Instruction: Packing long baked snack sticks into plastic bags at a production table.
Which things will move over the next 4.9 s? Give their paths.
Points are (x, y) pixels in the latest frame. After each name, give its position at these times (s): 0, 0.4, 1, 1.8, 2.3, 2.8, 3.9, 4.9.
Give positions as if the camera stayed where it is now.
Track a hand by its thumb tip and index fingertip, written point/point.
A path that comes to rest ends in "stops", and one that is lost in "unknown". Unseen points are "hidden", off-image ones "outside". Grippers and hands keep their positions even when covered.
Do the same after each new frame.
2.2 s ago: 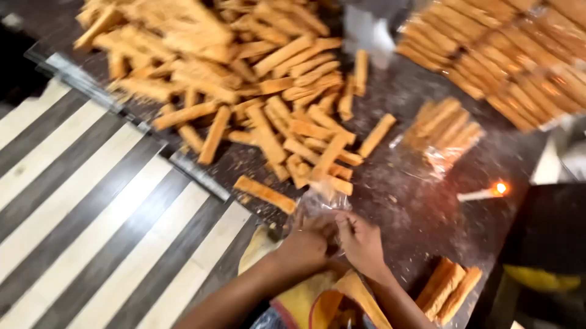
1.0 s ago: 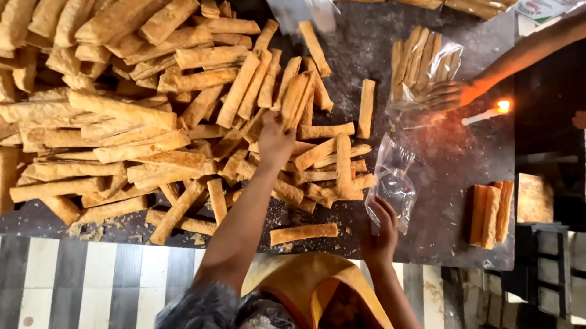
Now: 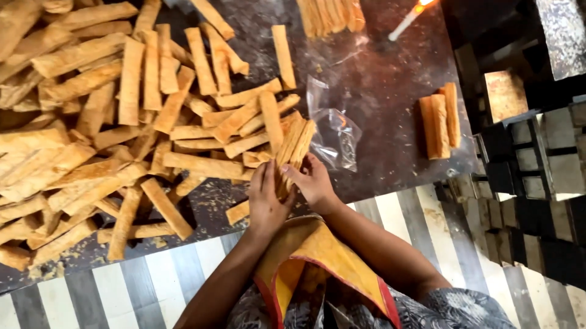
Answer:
clear plastic bag: (333, 130) (339, 136) (372, 152) (358, 151) (346, 153) (333, 141) (333, 141) (361, 151)
first bunch of baked sticks: (295, 151) (320, 200) (360, 132) (352, 134) (347, 136) stops
second bunch of baked sticks: hidden hidden hidden hidden hidden (262, 136) (271, 167) (327, 201)
left hand: (294, 188)/(270, 160) (315, 224)/(305, 202) (363, 156)/(353, 134) (346, 180)/(344, 165) (283, 171)/(283, 164) (253, 158)/(245, 135) (255, 172)/(257, 152) (315, 222)/(294, 201)
right hand: (288, 166)/(290, 155) (354, 165)/(355, 161) (371, 204)/(369, 198) (361, 156)/(365, 136) (350, 148)/(355, 131) (288, 120)/(287, 102) (295, 173)/(291, 157) (344, 210)/(354, 183)

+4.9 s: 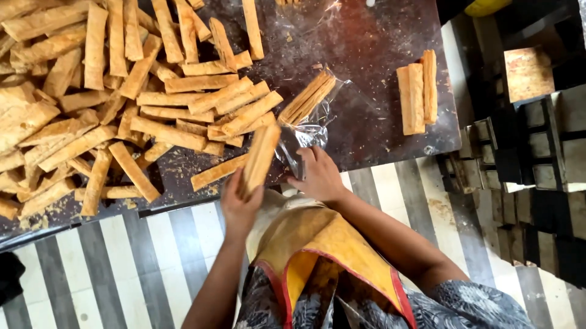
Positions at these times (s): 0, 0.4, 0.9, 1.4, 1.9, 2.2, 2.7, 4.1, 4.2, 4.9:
clear plastic bag: (309, 114) (313, 116) (333, 120) (329, 127) stops
second bunch of baked sticks: (259, 160) (294, 160) (359, 120) (356, 129) stops
third bunch of baked sticks: hidden hidden hidden hidden (214, 97) (140, 121) (148, 120) (279, 195) (276, 193) (330, 134)
left hand: (261, 186)/(244, 165) (287, 183)/(276, 161) (338, 145)/(342, 132) (287, 173)/(290, 170) (205, 118)/(197, 100) (152, 143)/(142, 137) (145, 147)/(140, 137) (258, 208)/(265, 183) (261, 217)/(256, 194) (317, 170)/(301, 159)
right hand: (290, 174)/(300, 147) (306, 165)/(307, 162) (319, 163)/(320, 160) (312, 141)/(321, 114) (291, 118)/(297, 104) (228, 51)/(240, 39) (216, 48)/(226, 42) (297, 203)/(290, 184) (310, 160)/(305, 155) (332, 142)/(332, 117)

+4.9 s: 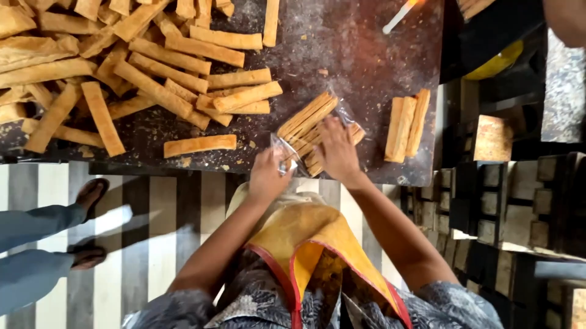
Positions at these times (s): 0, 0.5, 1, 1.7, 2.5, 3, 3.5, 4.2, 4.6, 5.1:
clear plastic bag: (315, 135) (321, 131) (336, 112) (348, 96) stops
first bunch of baked sticks: (308, 116) (311, 114) (335, 86) hidden hidden (347, 69) stops
second bunch of baked sticks: (337, 148) (342, 146) (358, 120) hidden hidden (361, 106) stops
third bunch of baked sticks: (316, 137) (331, 128) (348, 103) hidden hidden (354, 88) stops
clear plastic bag: hidden hidden hidden hidden outside (254, 101) (305, 122) (277, 148) (278, 155) (281, 157)
left hand: (294, 168)/(282, 153) (295, 148)/(290, 139) (284, 149)/(291, 144) (151, 149)/(158, 146) (132, 130)/(132, 128) (265, 127)/(250, 104) (318, 162)/(309, 150) (295, 162)/(298, 156) (317, 179)/(313, 166) (307, 188)/(283, 121)
right hand: (315, 145)/(322, 121) (306, 151)/(309, 122) (323, 109)/(331, 86) outside outside (268, 103)/(271, 101) (308, 143)/(309, 140) (305, 134)/(300, 128) (306, 133)/(301, 126) (327, 138)/(327, 120)

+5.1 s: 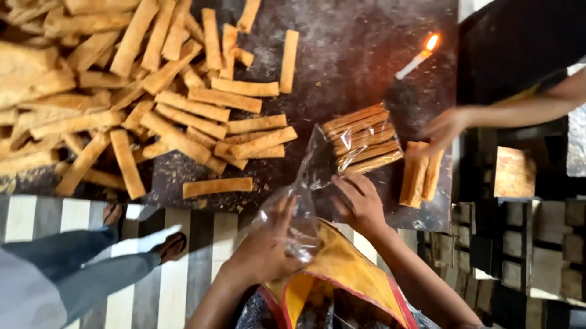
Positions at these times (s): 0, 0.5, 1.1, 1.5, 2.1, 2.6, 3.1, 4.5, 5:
clear plastic bag: (288, 219) (310, 163) (324, 147) (315, 152) (316, 149) (316, 149) (316, 149) (319, 176) (323, 183)
fourth bunch of baked sticks: hidden hidden hidden (161, 145) (88, 160) (120, 175) (202, 179) (322, 184) (330, 171)
left hand: (312, 264)/(290, 192) (305, 198)/(291, 142) (216, 188)/(216, 180) (160, 152)/(175, 135) (121, 176)/(108, 162) (146, 196)/(140, 181) (210, 199)/(202, 179) (318, 210)/(317, 192) (336, 183)/(324, 164)
right hand: (334, 204)/(333, 188) (306, 211)/(307, 171) (334, 198)/(332, 191) (302, 190)/(303, 174) (190, 168)/(186, 151) (197, 168)/(191, 155) (225, 193)/(223, 181) (317, 228)/(316, 223) (333, 244)/(323, 228)

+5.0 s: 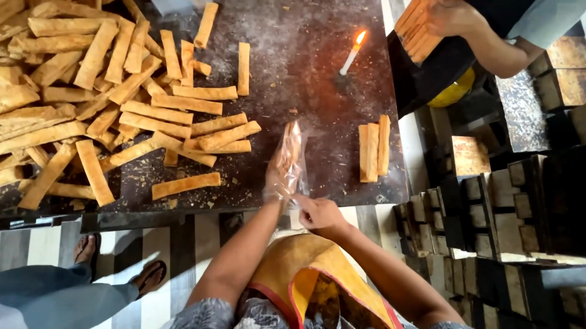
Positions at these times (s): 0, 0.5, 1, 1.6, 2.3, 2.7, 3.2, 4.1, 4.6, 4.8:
clear plastic bag: (287, 164) (298, 168) (307, 168) (298, 164) (307, 162) (297, 161) (302, 164) stops
fifth bunch of baked sticks: hidden hidden hidden hidden (191, 182) (195, 182) (135, 180) (226, 167) (198, 160) (202, 172)
left hand: (299, 162)/(286, 147) (300, 167)/(287, 147) (301, 171)/(292, 153) (299, 167)/(289, 147) (277, 188)/(271, 171) (176, 189)/(168, 173) (126, 193)/(109, 189) (167, 169)/(162, 156) (177, 183)/(172, 164) (178, 192)/(176, 173)
right hand: (302, 216)/(289, 200) (315, 192)/(312, 180) (324, 177)/(339, 165) (301, 219)/(290, 212) (296, 165)/(301, 141) (268, 160)/(270, 146) (160, 167)/(166, 142) (216, 163)/(219, 160) (192, 165)/(198, 159) (190, 178)/(196, 166)

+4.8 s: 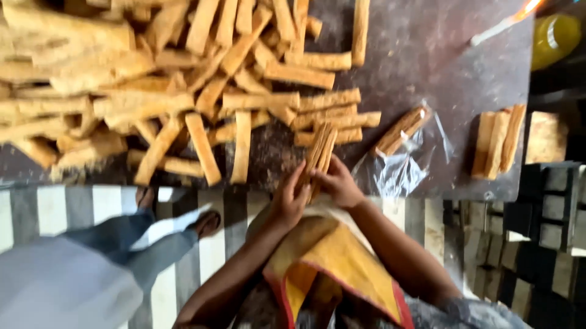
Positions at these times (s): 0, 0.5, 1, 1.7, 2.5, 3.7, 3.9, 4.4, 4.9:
fifth bunch of baked sticks: (319, 160) (373, 190) (391, 196) (362, 191) (362, 194) (431, 164) stops
single baked stick: hidden (335, 139) (335, 139) (335, 139) (335, 139) (335, 139) (340, 147) (311, 130) (334, 118)
left hand: (305, 187)/(302, 166) (278, 105)/(281, 93) (384, 225)/(401, 215) (375, 236)/(357, 201) (366, 226)/(361, 195) (334, 161)/(332, 145) (328, 158)/(323, 144) (300, 152)/(298, 130) (317, 130)/(321, 108)
right hand: (315, 170)/(315, 155) (384, 207)/(379, 193) (410, 214)/(400, 198) (360, 211)/(360, 196) (402, 206)/(403, 205) (418, 165)/(427, 138) (417, 163)/(424, 136) (413, 163)/(420, 137) (408, 160)/(415, 135)

